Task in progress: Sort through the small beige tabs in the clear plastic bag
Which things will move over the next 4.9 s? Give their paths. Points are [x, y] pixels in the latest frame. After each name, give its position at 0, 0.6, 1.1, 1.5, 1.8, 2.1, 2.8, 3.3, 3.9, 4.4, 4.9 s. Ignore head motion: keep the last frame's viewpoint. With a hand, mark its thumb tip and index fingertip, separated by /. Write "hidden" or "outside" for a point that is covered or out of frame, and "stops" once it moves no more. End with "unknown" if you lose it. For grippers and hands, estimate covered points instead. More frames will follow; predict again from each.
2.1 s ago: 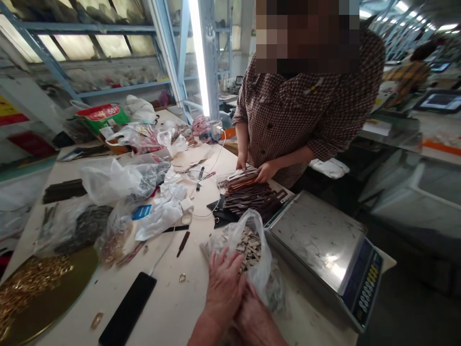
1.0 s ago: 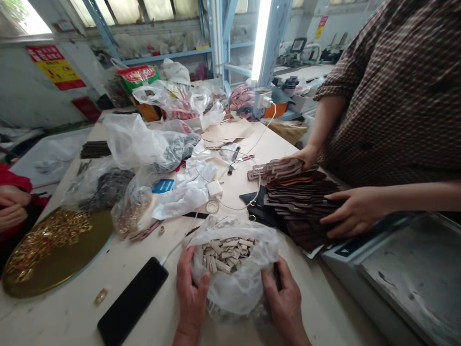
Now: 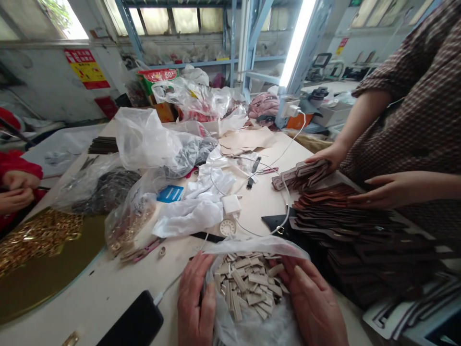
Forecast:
small beige tab: hidden hidden hidden hidden hidden hidden hidden hidden [236, 294] [239, 311] [239, 311]
left hand: [205, 283]/[210, 259] [218, 287]/[214, 259] [223, 296]/[216, 264] [222, 292]/[217, 263] [214, 291]/[213, 268] [213, 300]/[217, 290] [223, 301]/[226, 287] [222, 296]/[227, 287] [221, 293]/[227, 282] [233, 320]/[239, 306] [239, 329]/[237, 306]
right hand: [294, 264]/[284, 252] [252, 292]/[258, 257] [256, 285]/[254, 269] [267, 277]/[258, 265] [277, 283]/[265, 263] [283, 288]/[276, 269] [271, 283]/[264, 276] [274, 283]/[267, 275] [262, 297]/[254, 304] [248, 299]/[241, 309] [246, 299]/[239, 309]

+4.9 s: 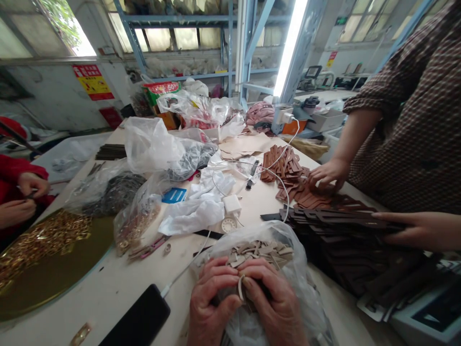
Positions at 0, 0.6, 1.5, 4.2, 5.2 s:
small beige tab: [241, 287] [239, 283] [236, 282] [240, 278] [234, 281]
left hand: [241, 301]/[239, 285] [239, 288]/[235, 282] [234, 281]/[233, 284] unknown
right hand: [246, 276]/[241, 285] [241, 275]/[238, 283] [242, 286]/[235, 284] [250, 281]/[241, 277] [242, 280]/[233, 272]

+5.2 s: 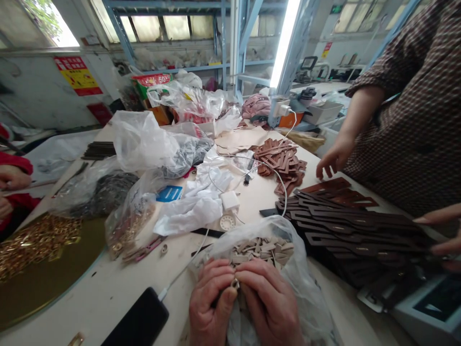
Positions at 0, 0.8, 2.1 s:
left hand: [233, 287]/[235, 281] [232, 283]/[237, 282] [196, 272]/[202, 259]
right hand: [244, 282]/[234, 275] [248, 283]/[237, 278] [285, 277]/[295, 253]

